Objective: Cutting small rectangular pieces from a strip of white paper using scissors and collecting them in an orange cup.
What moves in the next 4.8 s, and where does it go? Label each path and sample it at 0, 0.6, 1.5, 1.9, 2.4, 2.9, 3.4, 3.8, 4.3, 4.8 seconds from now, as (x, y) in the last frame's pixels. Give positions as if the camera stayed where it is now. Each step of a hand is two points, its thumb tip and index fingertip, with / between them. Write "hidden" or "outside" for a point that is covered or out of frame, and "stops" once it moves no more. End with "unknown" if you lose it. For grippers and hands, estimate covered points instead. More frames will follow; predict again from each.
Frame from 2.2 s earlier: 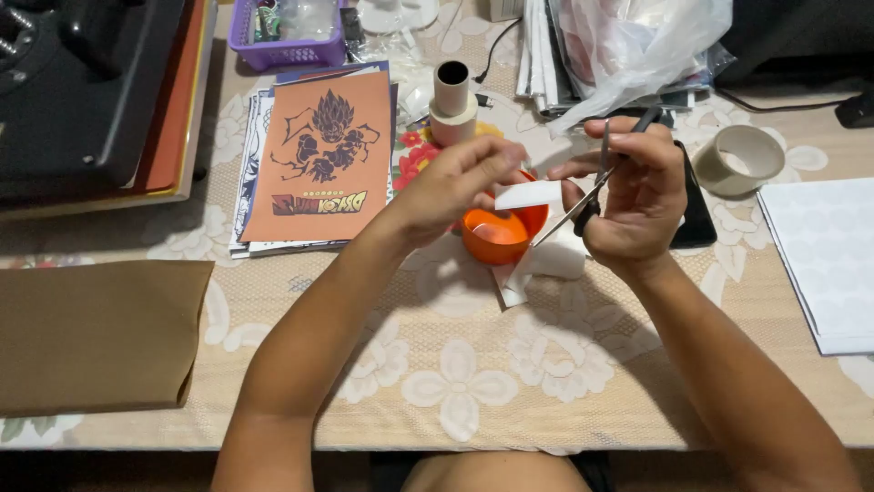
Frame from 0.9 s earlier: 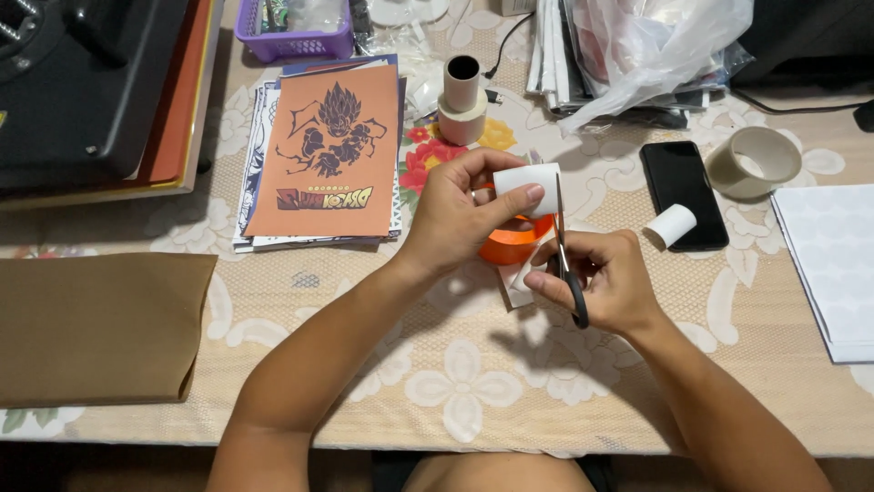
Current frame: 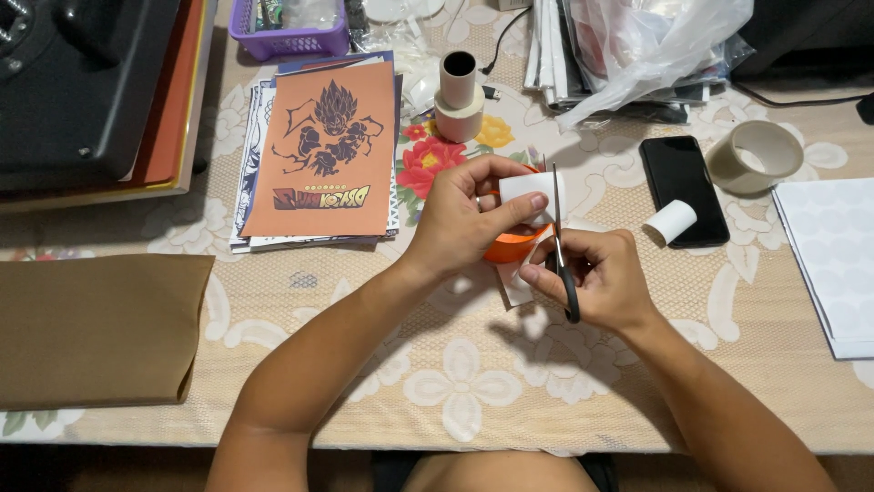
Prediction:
white paper strip: (529, 195) (527, 191) (522, 185) (530, 194) (533, 189) (517, 180) (535, 187) (539, 191) (537, 189) (527, 182)
left hand: (540, 197)/(532, 174) (532, 195)/(525, 173) (534, 190)/(519, 170) (539, 201)/(523, 176) (531, 188)/(528, 165) (516, 176)/(503, 159) (523, 187)/(522, 159) (526, 192)/(528, 162) (526, 192)/(526, 161) (517, 183)/(514, 156)
right hand: (526, 272)/(538, 266) (522, 266)/(536, 267) (514, 275)/(529, 282) stops

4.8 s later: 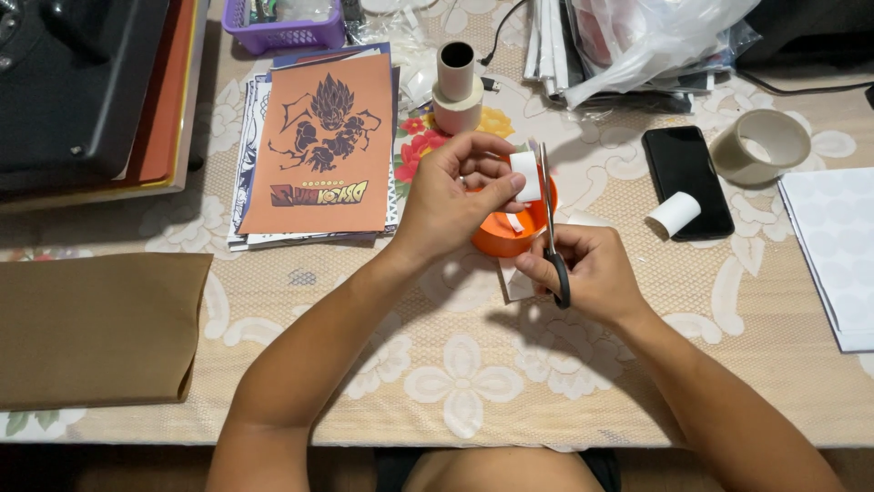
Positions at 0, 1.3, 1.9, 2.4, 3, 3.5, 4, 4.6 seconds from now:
black-handled scissors: (550, 232) (544, 234) (585, 215) (584, 223) (622, 209) (617, 202) (627, 202) (567, 251)
white paper strip: (518, 280) (518, 280) (518, 280) (522, 278) (541, 229) (540, 219) (544, 222) (528, 174)
left hand: (516, 176)/(513, 148) (524, 189)/(503, 161) (496, 169)/(502, 163) (508, 285)/(499, 277) (505, 241)/(496, 256) (536, 223)/(532, 230) (550, 247)/(558, 211) (530, 184)/(524, 161)
right hand: (512, 261)/(530, 271) (507, 267)/(529, 274) (542, 228)/(548, 242) (567, 258)/(581, 219) (573, 230)/(611, 194) (564, 232)/(607, 202) (567, 230)/(617, 196) (522, 279)/(533, 246)

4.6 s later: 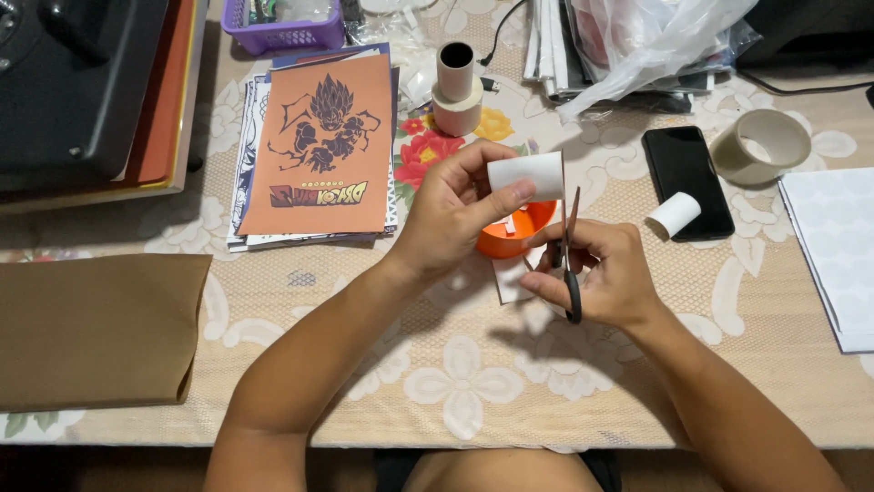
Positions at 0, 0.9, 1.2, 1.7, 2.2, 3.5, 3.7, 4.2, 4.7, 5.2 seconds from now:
black-handled scissors: (567, 253) (564, 247) (562, 245) (555, 240) (549, 247) (548, 245) (548, 246) (550, 242) (548, 236) (545, 247)
white paper strip: (527, 176) (535, 192) (533, 192) (520, 180) (523, 184) (512, 165) (522, 166) (535, 187) (533, 184) (524, 175)
left hand: (529, 186)/(524, 163) (545, 196)/(542, 173) (542, 194)/(539, 172) (529, 185)/(524, 164) (537, 188)/(529, 169) (524, 174)/(511, 141) (520, 175)/(520, 140) (529, 189)/(527, 159) (528, 189)/(525, 159) (525, 182)/(515, 151)
right hand: (522, 281)/(533, 248) (523, 272)/(536, 260) (521, 269)/(536, 264) (512, 266)/(528, 275) (510, 276)/(523, 277) (512, 272)/(523, 276) (513, 271)/(524, 274) (512, 271)/(522, 273) (512, 267)/(529, 278) (510, 275)/(519, 277)

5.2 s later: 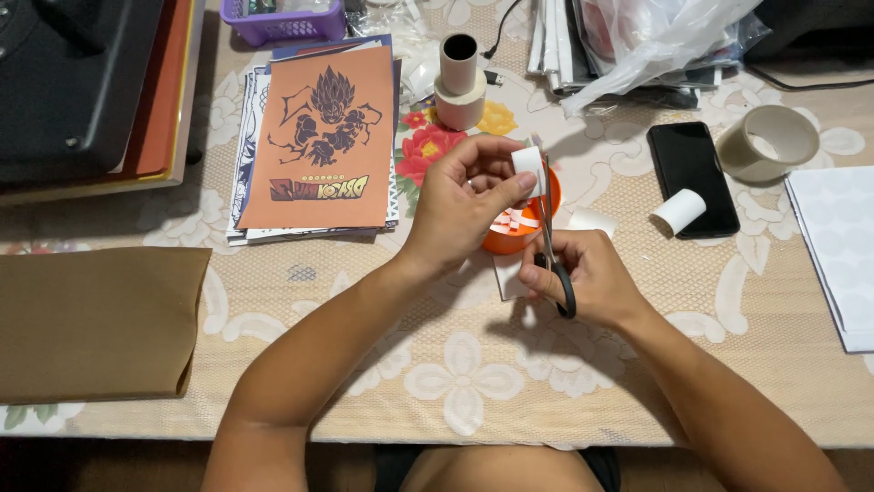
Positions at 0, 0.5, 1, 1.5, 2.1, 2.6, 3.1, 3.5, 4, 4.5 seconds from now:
black-handled scissors: (549, 243) (552, 239) (550, 234) (547, 236) (658, 188) (639, 197) (623, 203) (627, 207) (568, 256) (569, 249)
white paper strip: (529, 169) (546, 184) (540, 178) (508, 156) hidden hidden hidden hidden hidden hidden
white paper strip: (509, 277) (509, 277) (509, 277) (509, 277) (533, 261) (556, 244) (545, 213) (546, 211) (536, 182) (541, 188)
left hand: (529, 176)/(519, 145) (544, 192)/(533, 157) (539, 191)/(522, 156) (512, 167)/(487, 140) (516, 284)/(525, 288) (537, 237)/(533, 249) (502, 229)/(556, 147) (551, 221)/(551, 196) (539, 189)/(534, 166) (549, 198)/(544, 179)
right hand: (513, 271)/(522, 273) (514, 268)/(524, 273) (512, 269)/(528, 276) (522, 255)/(528, 283) (621, 180)/(604, 192) (591, 200)/(584, 187) (563, 228)/(606, 172) (565, 232)/(611, 181) (524, 285)/(531, 262) (526, 269)/(534, 258)

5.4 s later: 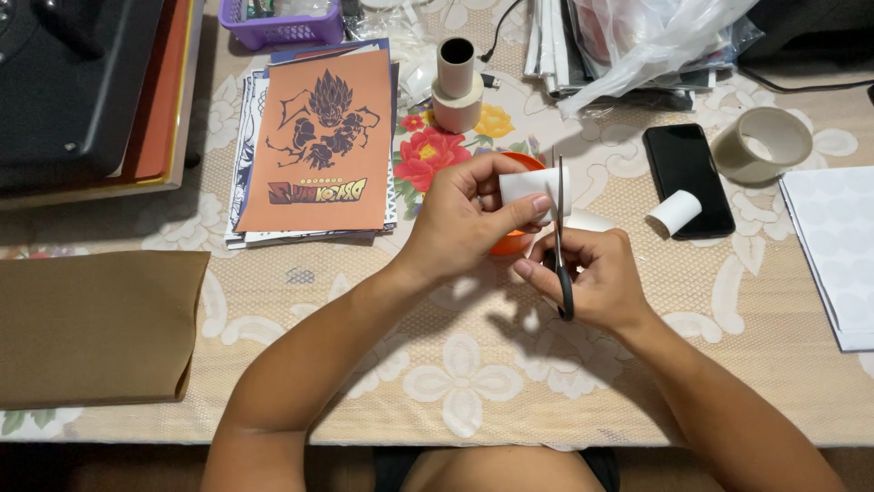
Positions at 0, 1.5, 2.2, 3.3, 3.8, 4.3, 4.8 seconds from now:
black-handled scissors: (560, 246) (551, 246) (545, 239) (717, 216) (714, 288) (574, 271) (536, 224)
white paper strip: (534, 191) (533, 188) (521, 182) (477, 144) (499, 149) (539, 163) (515, 155)
curled white paper strip: (673, 213) (673, 213) (673, 213) (674, 210) (627, 232) stops
left hand: (543, 198)/(538, 179) (544, 202)/(527, 190) (543, 193)/(523, 185) (503, 153)/(478, 150) (515, 166)/(494, 156) (530, 176)/(529, 163) (508, 161)/(506, 152)
right hand: (523, 265)/(535, 266) (511, 272)/(523, 275) (507, 271)/(525, 282) (672, 222)/(702, 177) (655, 309)/(684, 245) (530, 303)/(545, 266) (499, 253)/(512, 234)

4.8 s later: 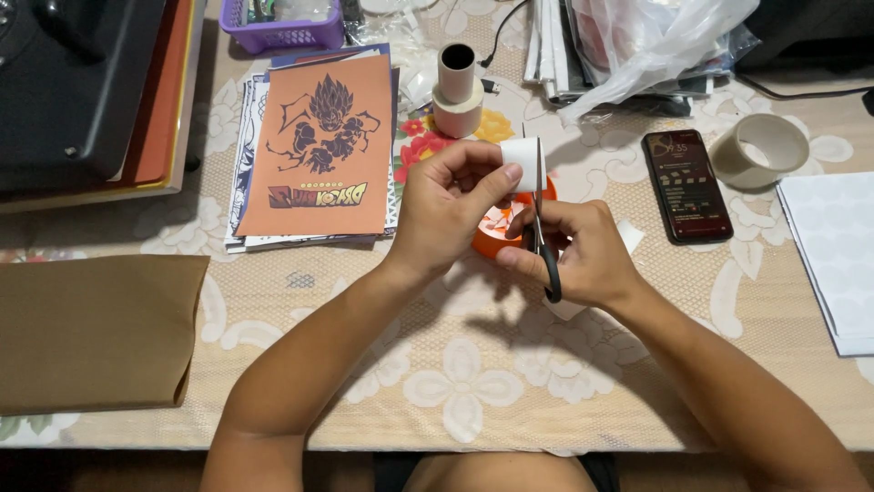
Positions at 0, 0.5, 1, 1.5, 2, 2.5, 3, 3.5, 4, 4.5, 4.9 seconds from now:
black-handled scissors: (539, 230) (542, 226) (536, 214) (535, 237) (542, 233) (535, 220) (569, 217) (601, 204) (579, 217) (625, 201) (629, 192)
orange cup: (507, 220) (507, 220) (507, 220) (507, 220) (507, 220) (507, 220) (507, 220) (516, 192) (495, 177) (494, 167) (494, 167)
white paper strip: (519, 161) (530, 170) (521, 166) (523, 158) (534, 172) (524, 163) hidden hidden hidden hidden hidden
curled white paper strip: hidden hidden hidden hidden hidden hidden hidden hidden hidden (563, 222) (546, 220)
left hand: (511, 167)/(510, 158) (522, 175)/(518, 169) (517, 171)/(515, 164) (521, 170)/(517, 157) (529, 183)/(524, 167) (525, 178)/(518, 164) (490, 161)/(499, 148) (489, 215)/(493, 217) (451, 201)/(456, 191) (503, 229)/(503, 198) (559, 237)/(557, 206)
right hand: (502, 258)/(515, 239) (501, 253)/(519, 242) (506, 240)/(525, 248) (493, 268)/(509, 259) (499, 261)/(516, 257) (496, 252)/(520, 261) (539, 230)/(533, 248) (573, 243)/(597, 187) (561, 268)/(573, 205) (592, 227)/(607, 170) (578, 224)/(610, 175)

